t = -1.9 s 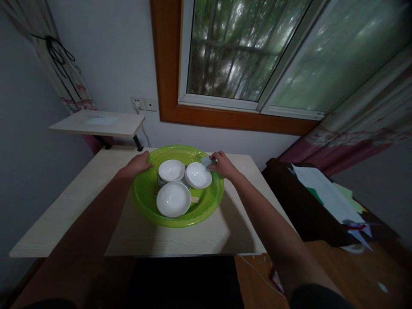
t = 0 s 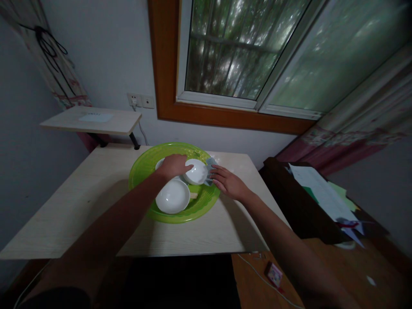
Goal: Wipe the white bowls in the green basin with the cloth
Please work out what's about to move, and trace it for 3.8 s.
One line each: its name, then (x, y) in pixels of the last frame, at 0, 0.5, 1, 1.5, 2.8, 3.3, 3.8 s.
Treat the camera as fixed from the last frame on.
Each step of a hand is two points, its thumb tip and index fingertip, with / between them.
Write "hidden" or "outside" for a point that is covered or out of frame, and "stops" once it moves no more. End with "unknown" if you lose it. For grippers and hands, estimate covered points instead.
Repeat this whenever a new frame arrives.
gray cloth: (210, 170) (210, 171) (211, 170) (211, 170) (206, 160) (214, 179) (205, 162)
left hand: (191, 166)/(186, 165) (183, 167)/(183, 167) (180, 162)/(180, 161) (183, 164)/(181, 162) (149, 170)/(153, 163) stops
right hand: (213, 181)/(208, 181) (213, 181)/(208, 181) (212, 181)/(208, 180) (212, 181)/(208, 180) (204, 173)/(204, 173) (211, 188)/(208, 195) (205, 169)/(205, 173)

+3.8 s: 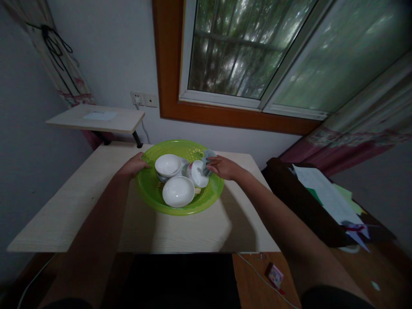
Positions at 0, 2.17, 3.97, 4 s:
gray cloth: (207, 161) (215, 181) stops
right hand: (207, 168)/(207, 173) (211, 197)/(204, 197) (214, 189)/(209, 192) (214, 187)/(210, 191)

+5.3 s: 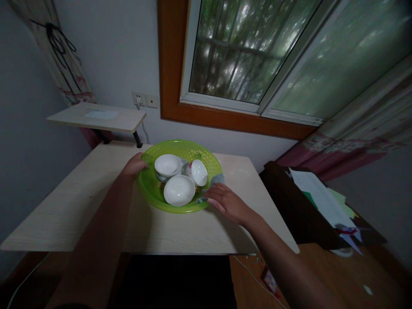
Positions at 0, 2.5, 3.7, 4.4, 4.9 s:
gray cloth: (214, 185) (208, 164) (215, 171) (212, 169) (214, 177)
right hand: (207, 200)/(202, 200) (211, 170)/(209, 175) (207, 183)/(211, 189) (205, 181)/(208, 186) (211, 186)/(209, 191)

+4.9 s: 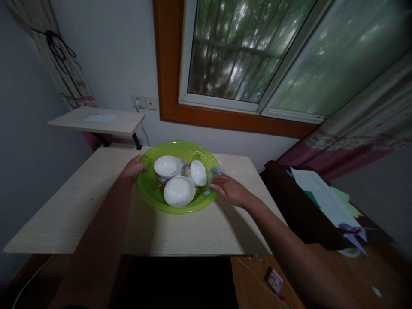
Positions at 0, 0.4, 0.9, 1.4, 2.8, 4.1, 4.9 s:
gray cloth: (213, 178) (209, 164) (207, 164) (214, 177) (219, 179) (216, 168) (219, 180)
green plastic basin: (179, 177) (179, 177) (180, 177) (180, 178) (185, 173) (188, 175) (189, 176)
right hand: (210, 186)/(208, 191) (206, 171)/(207, 174) (205, 172)/(205, 176) (213, 182)/(209, 192) (205, 185)/(209, 193) (212, 176)/(218, 182) (210, 190)/(217, 196)

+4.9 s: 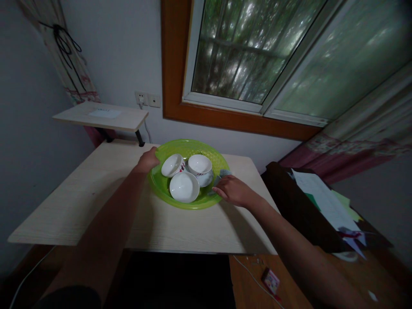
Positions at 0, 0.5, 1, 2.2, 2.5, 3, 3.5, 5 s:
gray cloth: (220, 179) (218, 162) (216, 158) (216, 160) (218, 162) (217, 161) (224, 186) (222, 183)
right hand: (211, 188)/(218, 195) (214, 170)/(216, 173) (215, 166)/(212, 165) (213, 170)/(215, 170) (213, 172)/(215, 172) (213, 173)/(212, 171) (208, 198)/(214, 204) (208, 196)/(215, 202)

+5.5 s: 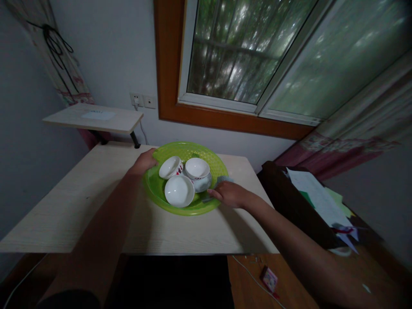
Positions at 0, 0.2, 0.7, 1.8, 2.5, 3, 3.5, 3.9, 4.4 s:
gray cloth: (221, 183) (219, 172) (219, 169) (214, 159) (218, 182) (219, 175) (213, 159) (218, 168) (219, 193)
right hand: (205, 193)/(215, 203) (206, 183)/(213, 187) (212, 181)/(215, 186) (213, 170)/(208, 172) (210, 189)/(216, 198) (214, 184)/(218, 191) (210, 172)/(206, 169) (213, 179)/(213, 179) (200, 207)/(208, 215)

